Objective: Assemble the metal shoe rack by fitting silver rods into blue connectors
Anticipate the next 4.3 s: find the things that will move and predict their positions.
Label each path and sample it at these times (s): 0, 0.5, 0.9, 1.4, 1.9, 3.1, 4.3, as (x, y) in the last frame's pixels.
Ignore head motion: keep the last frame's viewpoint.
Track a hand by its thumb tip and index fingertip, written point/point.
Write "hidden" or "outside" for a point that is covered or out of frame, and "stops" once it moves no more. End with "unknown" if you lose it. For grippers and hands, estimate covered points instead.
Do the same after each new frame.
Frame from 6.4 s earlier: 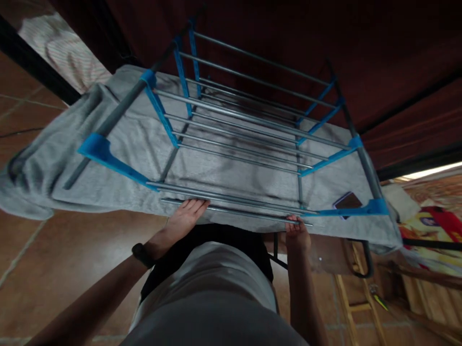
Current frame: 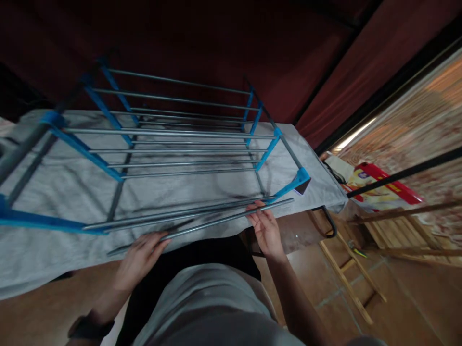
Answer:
silver metal rod: (215, 223) (226, 221) (260, 210) (269, 204) (277, 193) (193, 216) (190, 230)
left hand: (167, 245)/(168, 237) (174, 239)/(179, 231) (179, 239)/(184, 231) (179, 239)/(184, 231) (187, 242)/(191, 234) (178, 236)/(185, 229) (116, 227)/(128, 224)
right hand: (258, 211)/(258, 205) (239, 220)/(239, 213) (238, 219)/(238, 210) (243, 214)/(244, 208) (257, 203)/(257, 193) (219, 229)/(212, 217) (222, 235)/(212, 225)

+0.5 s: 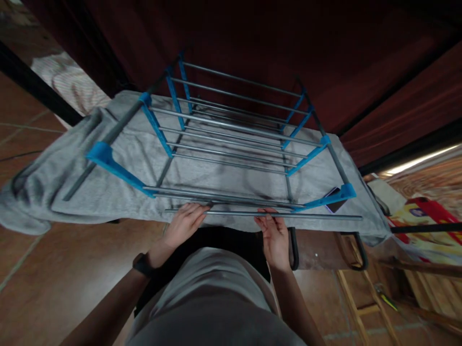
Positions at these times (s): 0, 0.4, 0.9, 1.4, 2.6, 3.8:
silver metal rod: (254, 214) (292, 213) (304, 210) (316, 201) (227, 201) (222, 212)
left hand: (205, 217)/(210, 211) (209, 217)/(214, 212) (209, 217)/(213, 212) (214, 223)/(218, 217) (212, 215)/(218, 210) (173, 191)/(179, 192)
right hand: (269, 217)/(269, 211) (270, 216)/(270, 207) (276, 212)/(276, 207) (296, 205)/(297, 195) (249, 220)/(243, 207) (246, 226)/(239, 215)

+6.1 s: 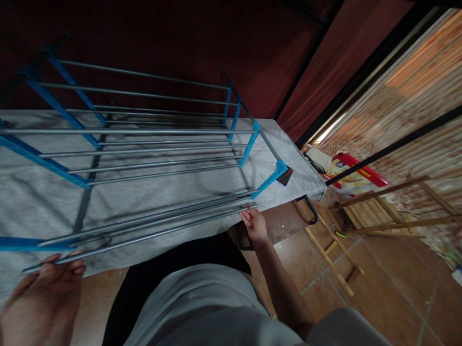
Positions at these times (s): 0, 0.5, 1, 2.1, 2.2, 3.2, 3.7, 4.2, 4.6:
silver metal rod: (172, 229) (177, 227) (192, 223) (192, 226) (191, 226) (191, 228) (190, 231) (192, 226) (185, 227)
right hand: (249, 207)/(251, 211) (255, 200)/(256, 204) (259, 202)/(260, 202) (256, 207)/(258, 205) stops

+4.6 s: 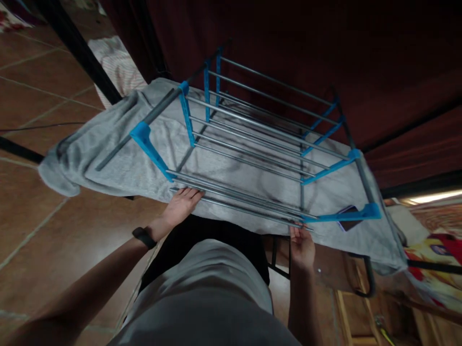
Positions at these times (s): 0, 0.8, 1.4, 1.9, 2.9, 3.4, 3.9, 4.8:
left hand: (194, 200)/(204, 195) (201, 203)/(206, 197) (210, 205)/(213, 199) (211, 204)/(214, 200) (212, 204)/(214, 198) (213, 205)/(214, 201) (215, 207)/(215, 201) (219, 208)/(223, 205)
right hand: (301, 228)/(304, 227) (302, 224)/(303, 227) (295, 223)/(296, 226) (296, 223)/(296, 223) (300, 223)/(300, 222) (308, 225)/(306, 223) (311, 226)/(309, 224) (307, 228)/(305, 228)

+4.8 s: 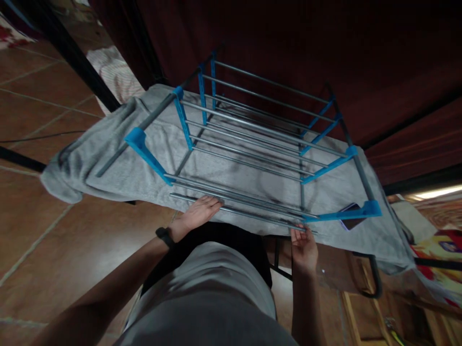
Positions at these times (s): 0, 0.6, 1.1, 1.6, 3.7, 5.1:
right hand: (307, 228)/(306, 228) (302, 229)/(301, 229) (301, 229)/(301, 228) (301, 228)/(301, 228) (325, 221)/(321, 224) (313, 222)/(314, 222)

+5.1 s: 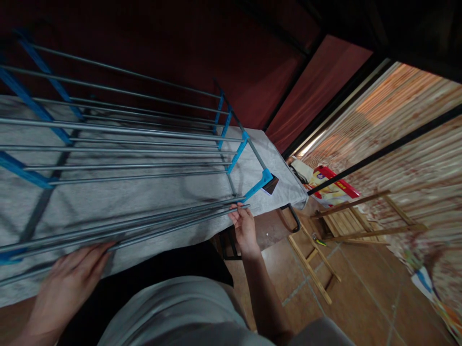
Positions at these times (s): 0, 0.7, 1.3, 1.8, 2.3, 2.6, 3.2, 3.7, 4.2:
silver metal rod: (159, 233) (161, 233) (169, 234) (171, 234) (172, 238) (173, 239) (178, 240) (178, 242) (181, 238)
left hand: (106, 261)/(115, 245) (140, 250)/(143, 238) (150, 247)/(155, 236) (155, 247)/(158, 237) (163, 246)/(169, 237) (166, 248)/(174, 239) (168, 250)/(178, 241) stops
right hand: (239, 208)/(240, 207) (231, 213)/(232, 212) (218, 219)/(214, 219) (207, 225)/(206, 223) (202, 230)/(202, 227) (196, 237)/(197, 232) (198, 238)/(199, 234) (197, 239)/(200, 236) (194, 239)/(197, 233)

